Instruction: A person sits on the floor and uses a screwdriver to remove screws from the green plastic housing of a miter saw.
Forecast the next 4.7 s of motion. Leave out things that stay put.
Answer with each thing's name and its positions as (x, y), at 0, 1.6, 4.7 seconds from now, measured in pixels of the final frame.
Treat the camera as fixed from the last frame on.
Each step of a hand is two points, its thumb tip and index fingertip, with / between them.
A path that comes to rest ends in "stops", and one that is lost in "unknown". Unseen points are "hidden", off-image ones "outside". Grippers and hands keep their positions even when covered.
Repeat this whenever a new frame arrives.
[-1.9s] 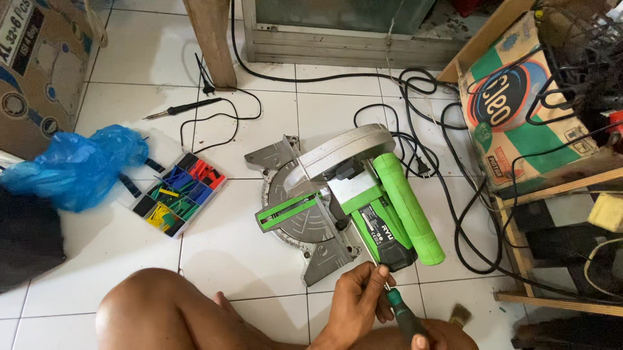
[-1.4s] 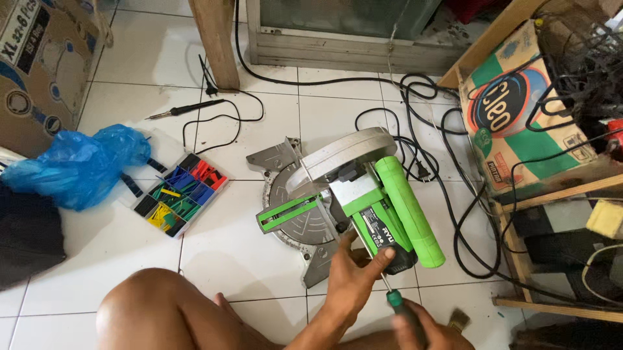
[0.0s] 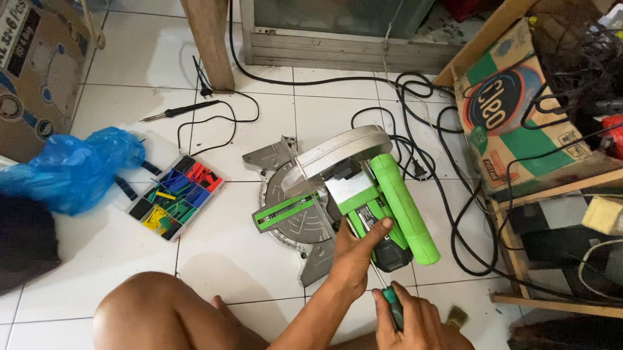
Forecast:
green and black screwdriver: (386, 289) (380, 285) (362, 284)
left hand: (389, 225)/(370, 209) (405, 313)/(388, 304) (337, 231)/(340, 229)
right hand: (377, 296)/(397, 289) (393, 333)/(414, 325) (377, 309)/(352, 314)

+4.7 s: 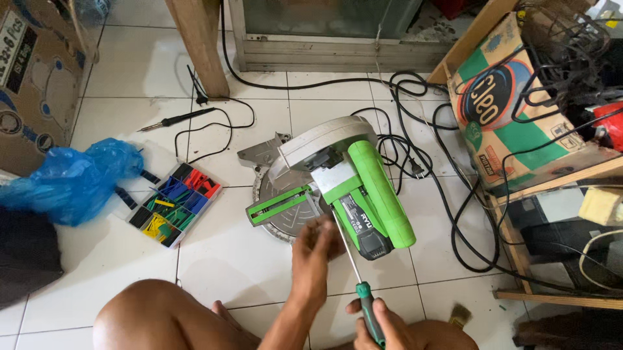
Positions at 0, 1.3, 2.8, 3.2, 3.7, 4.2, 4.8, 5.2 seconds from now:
left hand: (332, 231)/(335, 228) (322, 181)/(324, 179) (321, 182)/(340, 177) (320, 183)/(340, 177) (320, 183)/(338, 178) stops
right hand: (376, 307)/(351, 313) (381, 287)/(369, 277) (380, 291)/(372, 279) (366, 290)/(370, 279) (368, 291)/(364, 276) (366, 288)/(370, 275) (379, 288)/(363, 275) (367, 289)/(368, 277)

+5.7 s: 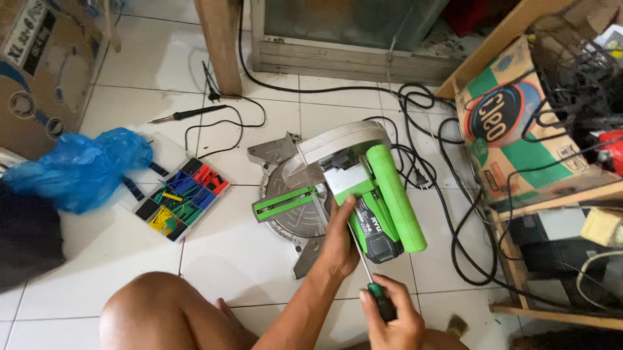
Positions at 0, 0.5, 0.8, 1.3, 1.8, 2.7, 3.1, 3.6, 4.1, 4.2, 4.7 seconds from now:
left hand: (356, 204)/(348, 197) (367, 234)/(349, 213) (358, 227)/(343, 214) (359, 227)/(343, 214) (359, 227)/(344, 215) (357, 227)/(343, 216) (357, 229)/(344, 215) (336, 198)/(347, 208) (351, 184)/(365, 187) (349, 183)/(364, 186) (344, 183)/(363, 186)
right hand: (372, 292)/(378, 280) (375, 290)/(387, 287) (372, 291)/(384, 286) (372, 290)/(384, 284) (372, 293)/(380, 287) (387, 291)/(362, 286) (371, 297)/(375, 284) (367, 301)/(379, 286) (365, 289)/(371, 276) (371, 292)/(372, 275) (363, 286)/(379, 283)

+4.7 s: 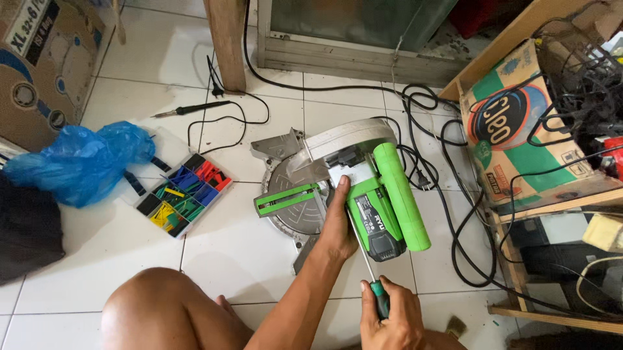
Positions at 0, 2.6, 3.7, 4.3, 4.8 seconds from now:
green and black screwdriver: (372, 276) (361, 275) (367, 271) (356, 278) (364, 284)
left hand: (347, 184)/(365, 187) (365, 208)/(355, 188) (380, 262)/(360, 263) (370, 264)/(364, 267) (376, 284)/(365, 281)
right hand: (364, 287)/(381, 284) (357, 300)/(370, 296) (366, 292)/(376, 295) (377, 323)/(346, 331) (373, 319)/(382, 319)

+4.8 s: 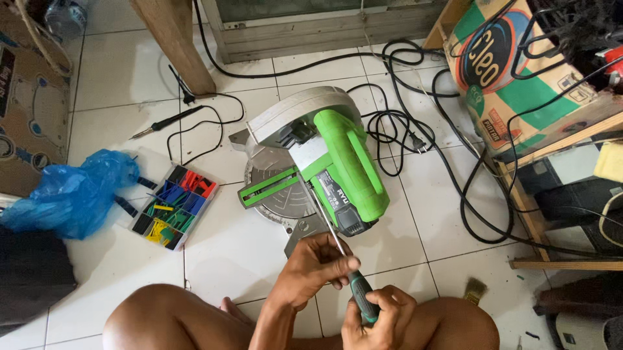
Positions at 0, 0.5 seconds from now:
left hand: (359, 265)/(348, 263) (344, 273)/(352, 251)
right hand: (365, 300)/(371, 299) (376, 305)/(362, 320)

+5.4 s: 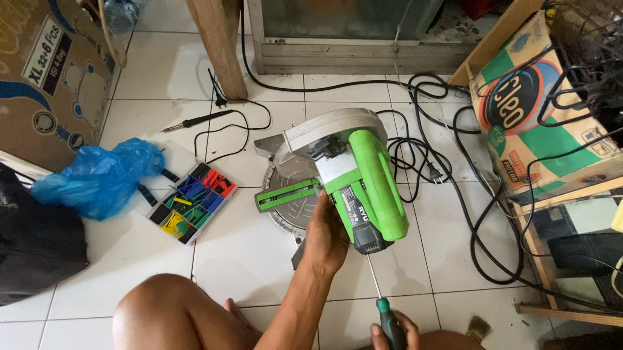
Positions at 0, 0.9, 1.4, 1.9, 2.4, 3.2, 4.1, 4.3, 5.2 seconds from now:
green and black screwdriver: (381, 297) (386, 271) (382, 273) (376, 272) (377, 273) (378, 269) (379, 276) stops
left hand: (325, 197)/(347, 196) (339, 211)/(346, 214) (341, 211)/(351, 210) (347, 210)/(350, 209) (322, 195)/(345, 186) (347, 183)/(359, 184) (353, 209)/(361, 205) (354, 209)/(359, 205) (362, 247)/(361, 246)
right hand: (376, 326)/(390, 313) (381, 290)/(388, 272) (377, 291)/(383, 274) (379, 290)/(371, 283) (387, 281)/(358, 273) (382, 278)/(380, 286) (408, 293)/(386, 289) (413, 300)/(374, 321) (387, 312)/(393, 299)

